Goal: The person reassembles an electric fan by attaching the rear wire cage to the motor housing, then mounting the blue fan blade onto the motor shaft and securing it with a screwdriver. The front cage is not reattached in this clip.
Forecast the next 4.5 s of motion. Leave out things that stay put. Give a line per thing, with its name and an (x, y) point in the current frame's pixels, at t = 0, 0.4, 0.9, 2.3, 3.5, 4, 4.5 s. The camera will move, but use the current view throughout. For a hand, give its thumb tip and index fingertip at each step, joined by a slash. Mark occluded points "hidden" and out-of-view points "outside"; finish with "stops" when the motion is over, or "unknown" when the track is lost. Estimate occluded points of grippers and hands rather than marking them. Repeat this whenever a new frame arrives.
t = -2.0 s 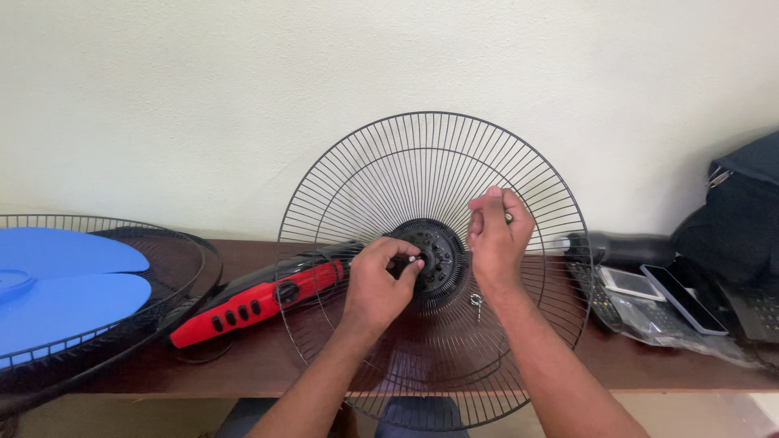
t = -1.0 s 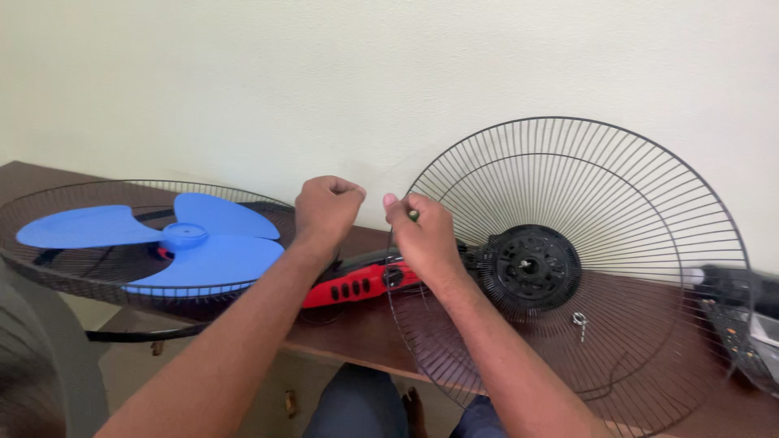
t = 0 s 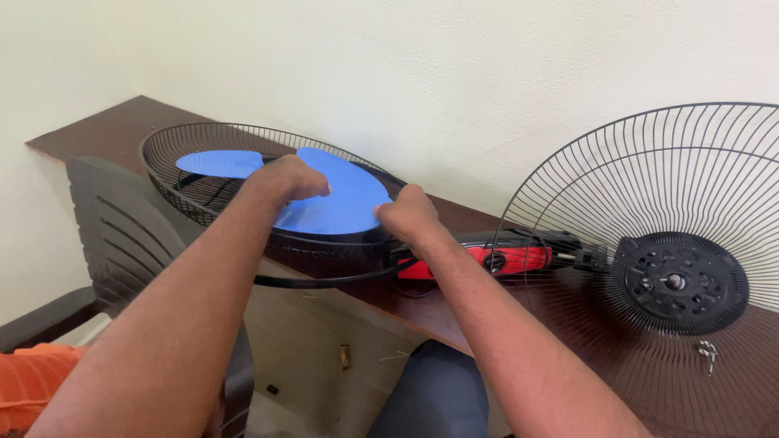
blue three-blade fan propeller: (298, 189) (327, 173) (410, 138) (643, 284) (642, 283) (659, 292) (666, 296)
small green and orange screwdriver: (409, 196) (430, 189) hidden hidden (715, 257) hidden hidden
left hand: (327, 193)/(312, 182) (343, 167)/(301, 168) (454, 148)/(388, 121) (674, 293)/(669, 246) (653, 281)/(645, 232) (667, 292)/(654, 243) (679, 301)/(658, 259)
right hand: (376, 210)/(393, 210) (402, 200)/(404, 206) (516, 186)/(516, 177) (681, 257)/(696, 222) (704, 297)/(688, 257) (758, 281)/(738, 234) (739, 229)/(753, 240)

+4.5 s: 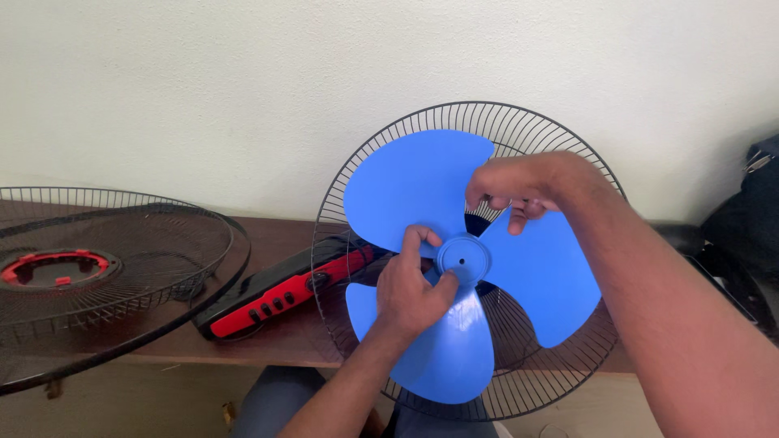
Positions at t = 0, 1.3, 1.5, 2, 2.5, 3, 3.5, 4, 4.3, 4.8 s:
blue three-blade fan propeller: (463, 260) (450, 248) (453, 250) (455, 254) (458, 258) (454, 258) (458, 264) stops
small green and orange screwdriver: hidden hidden hidden hidden (508, 197) (475, 189) (480, 176) (484, 176) stops
left hand: (453, 275)/(432, 243) (450, 246)/(431, 226) (453, 251)/(434, 230) (458, 261)/(439, 235) (460, 273)/(442, 240) (456, 272)/(439, 237) (458, 276)/(442, 240) stops
right hand: (474, 203)/(485, 209) (455, 211)/(470, 205) (450, 198)/(462, 198) (451, 198)/(459, 203) (452, 184)/(454, 185) (441, 168)/(460, 171) (456, 158)/(454, 161) (458, 159)/(460, 156) stops

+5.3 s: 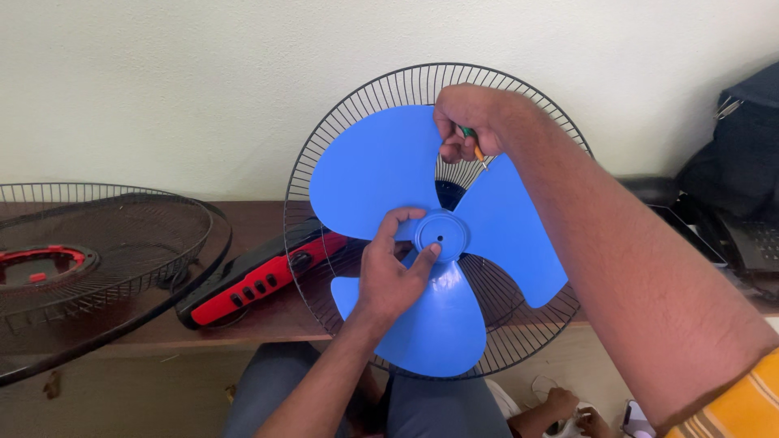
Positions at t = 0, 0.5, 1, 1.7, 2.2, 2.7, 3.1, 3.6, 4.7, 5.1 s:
blue three-blade fan propeller: (439, 237) (445, 239) (443, 237) (436, 224) (440, 211) (438, 212) (435, 212) (433, 216) (445, 220) (446, 220)
red and black fan body with rear wire cage: (438, 231) (438, 231) (438, 231) (438, 231) (438, 231) (445, 208) (440, 208) (437, 214) (447, 219) (446, 218)
small green and orange screwdriver: (476, 146) (498, 145) hidden hidden hidden (553, 154) hidden hidden hidden hidden
left hand: (437, 249)/(422, 213) (445, 251)/(427, 215) (439, 247)/(426, 209) (437, 234)/(378, 201) (440, 218)/(429, 205) (437, 218)/(434, 217) (436, 217)/(427, 216) (336, 258)/(277, 251) (282, 266)/(285, 254) (317, 288)/(275, 229)
right hand: (448, 133)/(443, 130) (443, 136)/(452, 133) (432, 155)/(463, 148) (438, 222)/(445, 199) (440, 201)/(444, 190) (507, 146)/(571, 117) (512, 128)/(571, 139) (501, 127)/(571, 140) (503, 124)/(560, 169) (504, 126)/(560, 173)

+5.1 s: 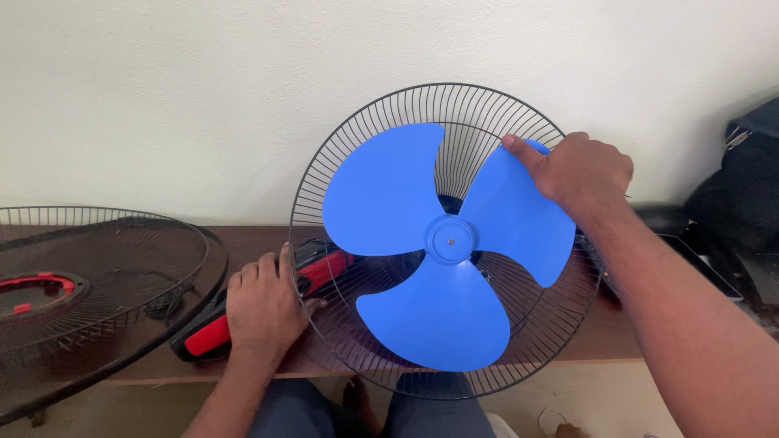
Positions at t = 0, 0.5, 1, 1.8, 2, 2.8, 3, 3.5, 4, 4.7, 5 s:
blue three-blade fan propeller: (450, 240) (442, 231) (455, 213) (429, 222) (430, 219) (435, 219) (436, 219) (436, 210) (430, 216) (441, 226) (440, 224)
red and black fan body with rear wire cage: (447, 242) (441, 243) (441, 246) (428, 256) (430, 256) (423, 254) (426, 254) (428, 253) (429, 257) stops
small green and orange screwdriver: hidden (626, 174) (548, 181) (437, 191) (443, 189) (454, 191) (454, 191) (452, 178) (441, 183) (464, 175) (474, 172)
left hand: (320, 305)/(281, 246) (297, 313)/(268, 275) (270, 316)/(260, 258) (290, 312)/(291, 245) (350, 290)/(335, 239) (391, 291)/(385, 242) (389, 288)/(385, 241) (375, 282)/(375, 244) (258, 170)/(266, 155) (441, 211)/(440, 204) (448, 213)/(441, 204)
right hand: (508, 148)/(565, 195) (502, 138)/(562, 183) (491, 135)/(551, 141) (410, 204)/(412, 196) (411, 202)/(415, 199) (424, 204)/(414, 196) (424, 207)/(411, 196) (423, 202)/(409, 190) (418, 208)/(402, 196) (448, 211)/(441, 195) (454, 204)/(438, 193)

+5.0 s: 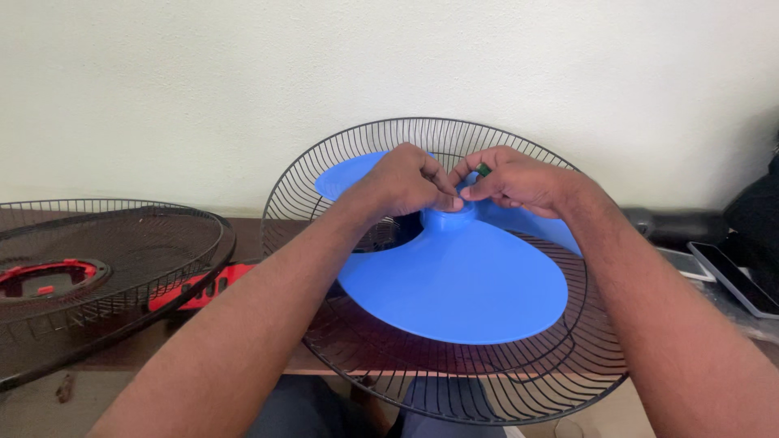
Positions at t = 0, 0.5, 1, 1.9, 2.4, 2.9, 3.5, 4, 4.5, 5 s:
small green and orange screwdriver: (483, 170) (485, 172) (489, 166) (507, 202) (481, 194) (508, 183) (525, 204) (513, 200) (511, 193) (506, 178)
left hand: (457, 211)/(451, 201) (456, 215)/(445, 207) (446, 210)/(446, 204) (442, 203)/(441, 202) (448, 214)/(452, 213) (456, 219)/(445, 201) (462, 215)/(450, 185) (451, 208)/(450, 194) (448, 199)/(443, 193) (443, 208)/(454, 208)
right hand: (464, 202)/(448, 191) (475, 206)/(460, 203) (469, 198)/(461, 179) (484, 234)/(497, 243) (469, 205)/(457, 198) (485, 213)/(497, 206) (491, 240)/(498, 247) (484, 236)/(504, 240) (489, 216)/(496, 216) (472, 217)/(474, 201)

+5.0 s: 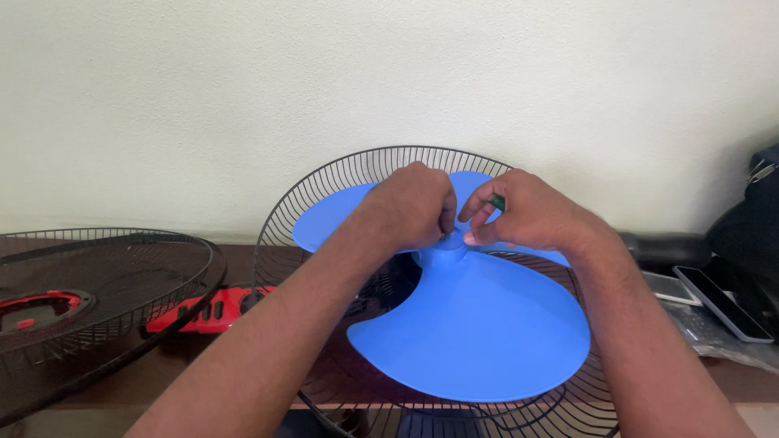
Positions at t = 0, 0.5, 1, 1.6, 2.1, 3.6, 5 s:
blue three-blade fan propeller: (446, 252) (442, 255) (453, 251) (457, 250) (466, 247) (453, 241) (445, 242)
red and black fan body with rear wire cage: (436, 286) (436, 286) (442, 282) (446, 281) (455, 280) (449, 273) (444, 276)
small green and orange screwdriver: (497, 202) (491, 212) (484, 205) (500, 210) (499, 214) (450, 183) hidden
left hand: (433, 231)/(445, 231) (441, 243)/(446, 231) (447, 235)/(437, 222) (459, 235)/(446, 227) (476, 263)/(455, 226) (471, 248)/(448, 206) (458, 250)/(449, 210)
right hand: (463, 241)/(464, 224) (463, 249)/(468, 238) (460, 233)/(456, 227) (463, 225)/(465, 232) (465, 223)/(471, 232) (452, 203)/(450, 213) (442, 219)/(441, 224)

